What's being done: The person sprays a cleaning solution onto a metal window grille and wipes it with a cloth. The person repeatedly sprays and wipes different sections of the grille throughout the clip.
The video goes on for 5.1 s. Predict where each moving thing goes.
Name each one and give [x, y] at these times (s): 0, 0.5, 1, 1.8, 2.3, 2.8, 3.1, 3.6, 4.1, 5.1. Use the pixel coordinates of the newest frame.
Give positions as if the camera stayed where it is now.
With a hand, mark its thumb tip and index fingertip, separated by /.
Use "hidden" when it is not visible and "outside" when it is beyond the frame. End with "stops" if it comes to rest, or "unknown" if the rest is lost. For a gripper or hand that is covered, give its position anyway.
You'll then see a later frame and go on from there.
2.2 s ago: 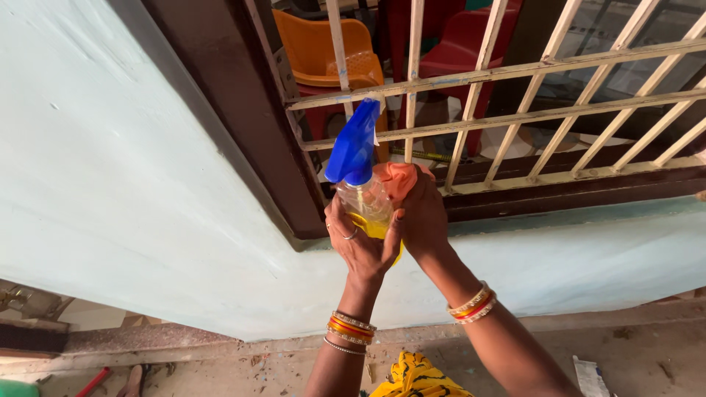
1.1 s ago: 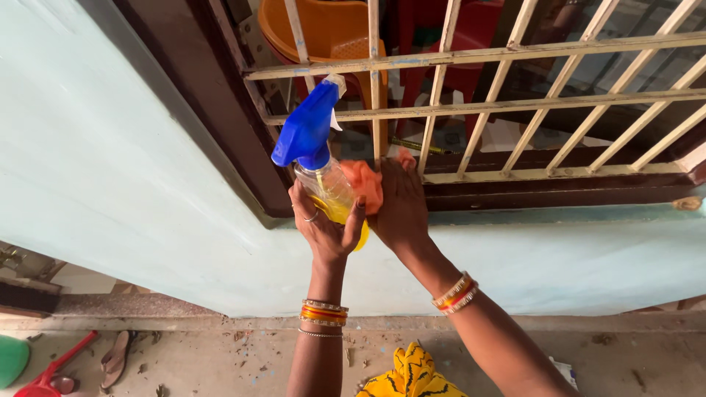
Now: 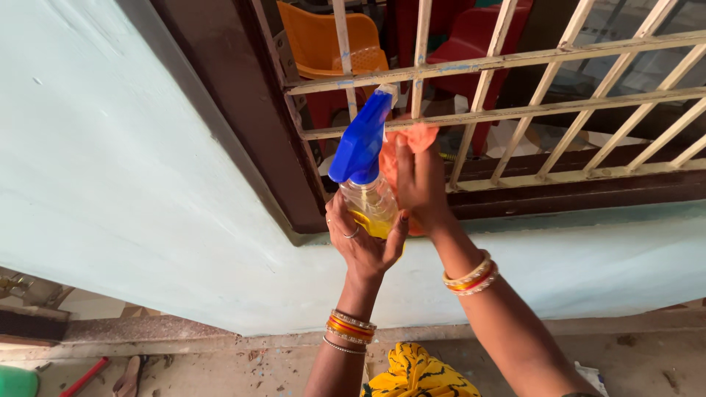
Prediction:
orange cloth: [404, 149] [412, 140] [404, 168] [407, 163] [408, 167] [404, 178] [412, 175] [411, 169] [406, 173] [403, 176]
left hand: [406, 211]/[341, 188] [404, 212]/[341, 189] [402, 213]/[341, 188] [406, 213]/[342, 189] [408, 214]/[342, 192] [403, 214]/[340, 192] [404, 215]/[342, 191] [404, 215]/[339, 194] [404, 217]/[335, 197] [403, 223]/[334, 202]
right hand: [400, 138]/[392, 135] [396, 130]/[397, 128] [392, 132]/[391, 134] [422, 145]/[404, 149] [398, 161]/[398, 154] [393, 144]/[388, 145] [392, 140]/[388, 140] [382, 156]/[387, 169] [377, 172]/[404, 157] [383, 187]/[417, 157]

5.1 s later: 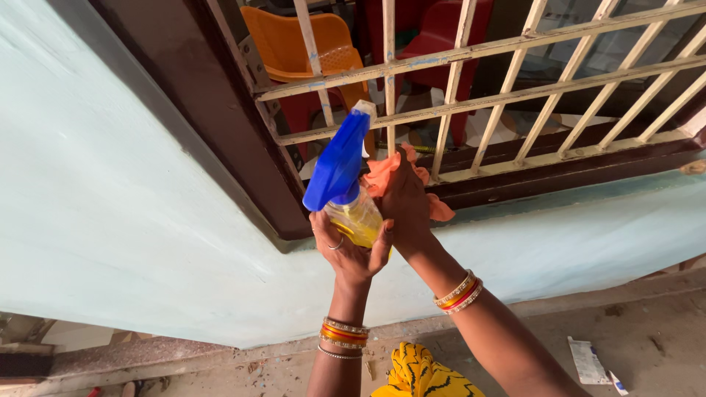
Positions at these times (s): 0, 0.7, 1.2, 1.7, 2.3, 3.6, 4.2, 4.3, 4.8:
orange cloth: [388, 174] [398, 190] [423, 181] [397, 174] [399, 182] [415, 185] [403, 174] [399, 168] [401, 186]
left hand: [392, 221]/[321, 207] [388, 217]/[324, 196] [395, 214]/[330, 191] stops
right hand: [369, 187]/[400, 154] [382, 214]/[402, 167] [413, 191]/[439, 175] [376, 208]/[371, 175] [379, 206]/[374, 180] [411, 198]/[403, 179] [385, 207]/[377, 178] [380, 212]/[374, 173] [379, 209]/[391, 171]

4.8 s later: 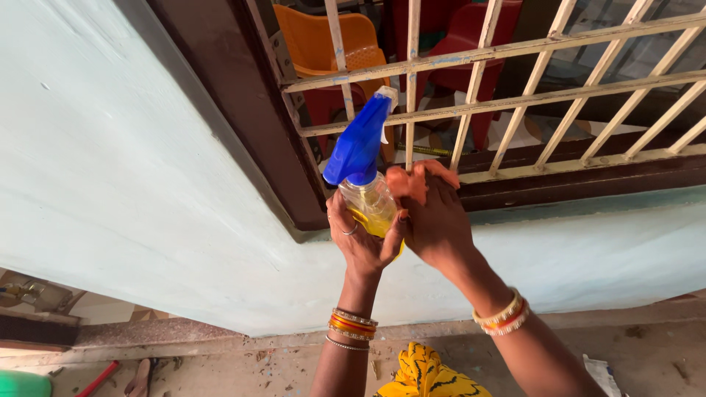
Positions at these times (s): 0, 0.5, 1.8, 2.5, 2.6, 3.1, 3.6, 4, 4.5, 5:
orange cloth: [414, 181] [413, 180] [409, 172] [431, 131] [430, 134] [421, 151] [419, 162] [421, 183] [417, 166] [413, 173]
right hand: [391, 203]/[405, 166] [392, 201]/[402, 169] [390, 184]/[398, 155] [416, 157]/[408, 141] [399, 158]/[389, 139] [380, 175]/[382, 156] [388, 198]/[382, 184] [396, 207]/[405, 175] [398, 201]/[397, 180] [391, 203]/[386, 171]

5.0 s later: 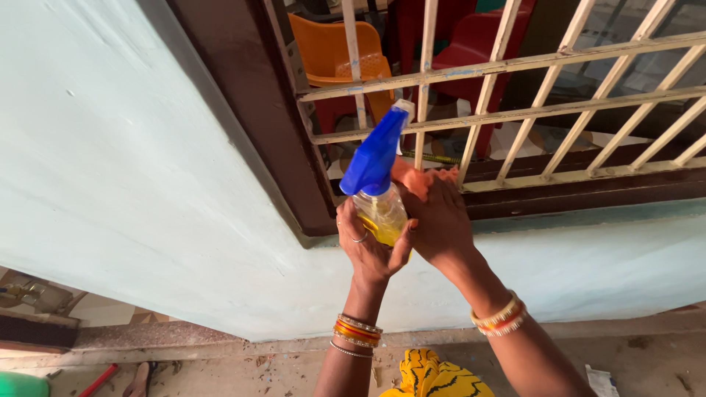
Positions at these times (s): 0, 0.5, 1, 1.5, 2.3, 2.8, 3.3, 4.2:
clear spray bottle with blue trigger head: [376, 187] [378, 187] [370, 180] [365, 184] [362, 178] [361, 176] [362, 176] [343, 192]
orange cloth: [419, 180] [420, 188] [419, 190] [422, 144] [409, 171] [406, 164] [405, 169] [402, 147]
left hand: [416, 221]/[355, 193] [414, 221]/[355, 194] [411, 218]/[348, 193] [407, 216]/[348, 191] [406, 207]/[345, 187] [405, 209]/[345, 188] [407, 210]/[344, 189] [393, 222]/[329, 195]
right hand: [397, 209]/[392, 178] [403, 213]/[400, 186] [416, 220]/[407, 196] [405, 182]/[395, 157] [394, 209]/[390, 171] [399, 218]/[395, 197] [398, 217]/[385, 187] [406, 176]/[408, 164]

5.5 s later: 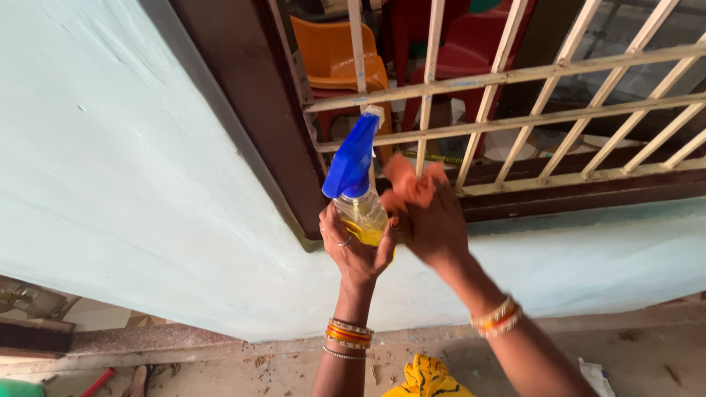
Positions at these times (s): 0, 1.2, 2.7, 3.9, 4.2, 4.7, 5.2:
orange cloth: [411, 182] [411, 165] [412, 187] [411, 186] [414, 188] [418, 194] [424, 200]
right hand: [392, 212]/[391, 189] [392, 215]/[395, 187] [404, 224]/[398, 207] [390, 214]/[398, 174] [395, 210]/[395, 182] [401, 205]/[411, 176] [407, 215]/[410, 188]

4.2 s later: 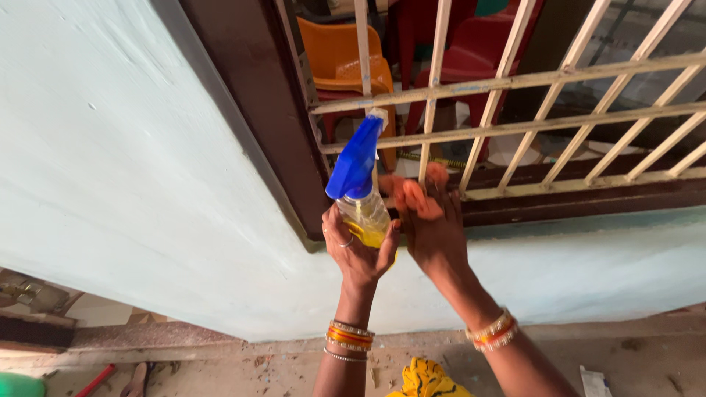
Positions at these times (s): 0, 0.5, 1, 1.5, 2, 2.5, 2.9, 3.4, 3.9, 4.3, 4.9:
clear spray bottle with blue trigger head: [360, 191] [359, 190] [358, 188] [356, 191] [358, 191] [360, 191] [359, 190] [391, 184] [410, 176] [411, 176] [399, 174]
orange cloth: [416, 193] [420, 199] [426, 205] [423, 170] [413, 170] [418, 197] [506, 197] [459, 187] [458, 183] [453, 159] [458, 185]
left hand: [397, 221]/[341, 199] [398, 220]/[341, 198] [397, 218]/[340, 199] [397, 221]/[338, 202] [397, 222]/[341, 201] [400, 222]/[341, 201] [398, 220]/[340, 200] [434, 216]/[376, 188] [444, 208]/[389, 187] [447, 207]/[392, 185] [439, 207]/[382, 186]
right hand: [397, 215]/[397, 187] [403, 210]/[413, 181] [409, 220]/[412, 193] [409, 170]/[422, 158] [407, 154]/[407, 158] [406, 213]/[411, 194] [485, 209]/[494, 204] [465, 198]/[483, 179] [453, 187]/[460, 173] [445, 171]/[447, 165] [448, 200]/[447, 189]

